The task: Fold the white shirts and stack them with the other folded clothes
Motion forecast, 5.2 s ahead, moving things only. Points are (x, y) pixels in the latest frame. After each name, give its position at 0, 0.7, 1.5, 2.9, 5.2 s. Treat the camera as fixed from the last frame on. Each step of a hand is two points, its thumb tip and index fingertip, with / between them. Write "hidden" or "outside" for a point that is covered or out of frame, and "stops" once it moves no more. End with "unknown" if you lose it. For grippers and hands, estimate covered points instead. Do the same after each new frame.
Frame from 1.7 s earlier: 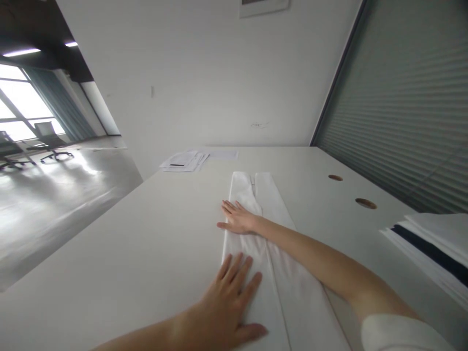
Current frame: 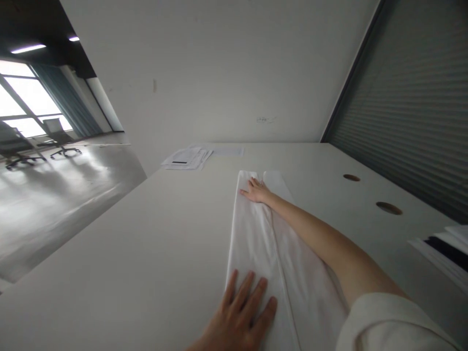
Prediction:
white shirt: (273, 246) (273, 246) (273, 246) (276, 277) (268, 228)
left hand: (261, 325)/(275, 302) outside/(276, 302) outside outside (247, 256)/(230, 262)
right hand: (238, 190)/(247, 181) (245, 185)/(250, 179) (270, 303)/(256, 261) outside (321, 268)/(331, 286)

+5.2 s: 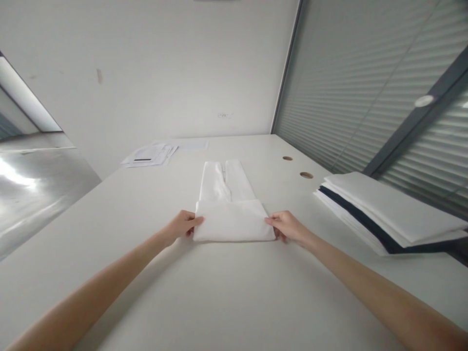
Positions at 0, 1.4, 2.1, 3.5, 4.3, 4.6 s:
left hand: (209, 219)/(197, 230) (210, 221)/(201, 227) (211, 214)/(207, 198) (222, 228)/(221, 213) (211, 247)/(200, 238) (229, 263)/(230, 256)
right hand: (261, 218)/(267, 228) (264, 219)/(267, 225) (264, 220)/(266, 215) (243, 222)/(243, 206) (232, 253)/(230, 221) (245, 221)/(239, 211)

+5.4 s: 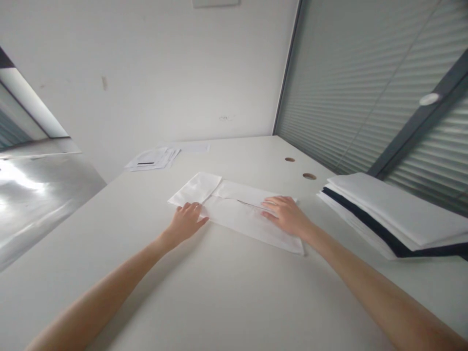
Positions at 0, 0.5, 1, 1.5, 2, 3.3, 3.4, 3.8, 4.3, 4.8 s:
white shirt: (238, 207) (241, 210) (235, 216) (234, 216) (233, 237) (232, 216) (233, 215) (233, 211) (234, 215) (235, 216)
left hand: (205, 218)/(203, 209) (212, 207)/(214, 203) (225, 257)/(227, 237) (215, 270)/(226, 261) unknown
right hand: (263, 213)/(260, 207) (280, 230)/(277, 220) (271, 276)/(261, 269) (267, 272)/(255, 266) (266, 313)/(258, 305) (248, 206)/(249, 208) (247, 206)/(248, 207) (229, 234)/(228, 212) (248, 208)/(246, 202) (249, 187)/(247, 181)

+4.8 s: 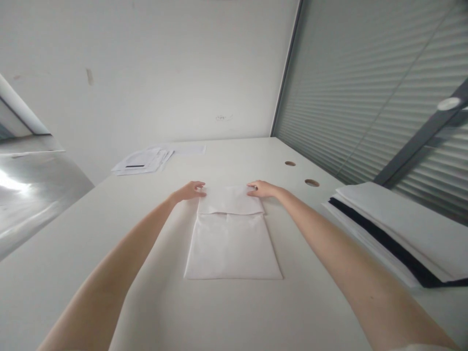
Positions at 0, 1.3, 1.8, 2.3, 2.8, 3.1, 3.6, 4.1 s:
white shirt: (233, 227) (234, 247) (233, 249) (231, 251) (233, 253) (231, 255) (232, 253) (237, 252)
left hand: (207, 195)/(205, 187) (191, 257)/(207, 249) (198, 259)/(197, 233) (188, 244)/(195, 243) (186, 256)/(194, 262) (190, 277)/(190, 281) (186, 271)/(182, 258) (236, 256)/(235, 225)
right hand: (248, 195)/(245, 188) (272, 258)/(258, 249) (266, 264)/(271, 234) (270, 249)/(273, 233) (276, 261)/(276, 240) (272, 279)/(270, 254) (271, 272)/(261, 250) (265, 266)/(254, 252)

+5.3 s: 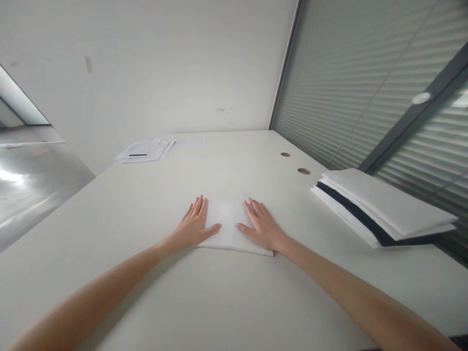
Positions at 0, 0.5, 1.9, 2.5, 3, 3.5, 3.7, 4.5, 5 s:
white shirt: (230, 225) (234, 225) (389, 194) (372, 186) (284, 152) (277, 149) stops
stack of folded white and dark clothes: (376, 209) (376, 209) (376, 209) (364, 207) (282, 172) (276, 168) stops
left hand: (219, 225)/(207, 199) (211, 247)/(227, 239) (355, 196)/(356, 193) (349, 192)/(326, 175) (268, 150)/(259, 145) (264, 152)/(263, 151) (252, 168)/(248, 173) (187, 221)/(182, 229) (186, 224)/(179, 233)
right hand: (237, 225)/(244, 202) (251, 210)/(251, 204) (432, 204)/(436, 200) (417, 204)/(398, 207) (301, 165)/(295, 171) (295, 161)/(289, 169) (299, 170)/(297, 179) (270, 203)/(276, 211) (273, 205)/(280, 212)

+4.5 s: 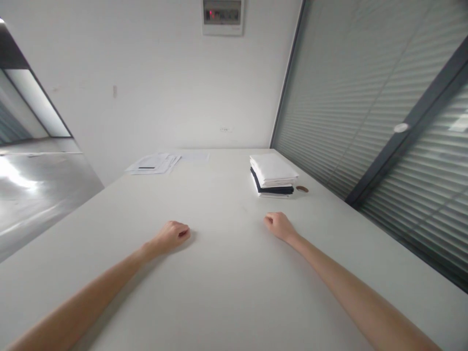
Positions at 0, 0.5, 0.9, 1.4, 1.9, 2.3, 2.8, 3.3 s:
left hand: (186, 233)/(181, 241) (185, 235)/(177, 244) (186, 234)/(178, 244) (201, 284)/(220, 250) (202, 288)/(218, 251) unknown
right hand: (267, 219)/(272, 227) (269, 221)/(276, 228) (269, 222)/(277, 228) (240, 271)/(224, 240) (241, 284)/(224, 248) unknown

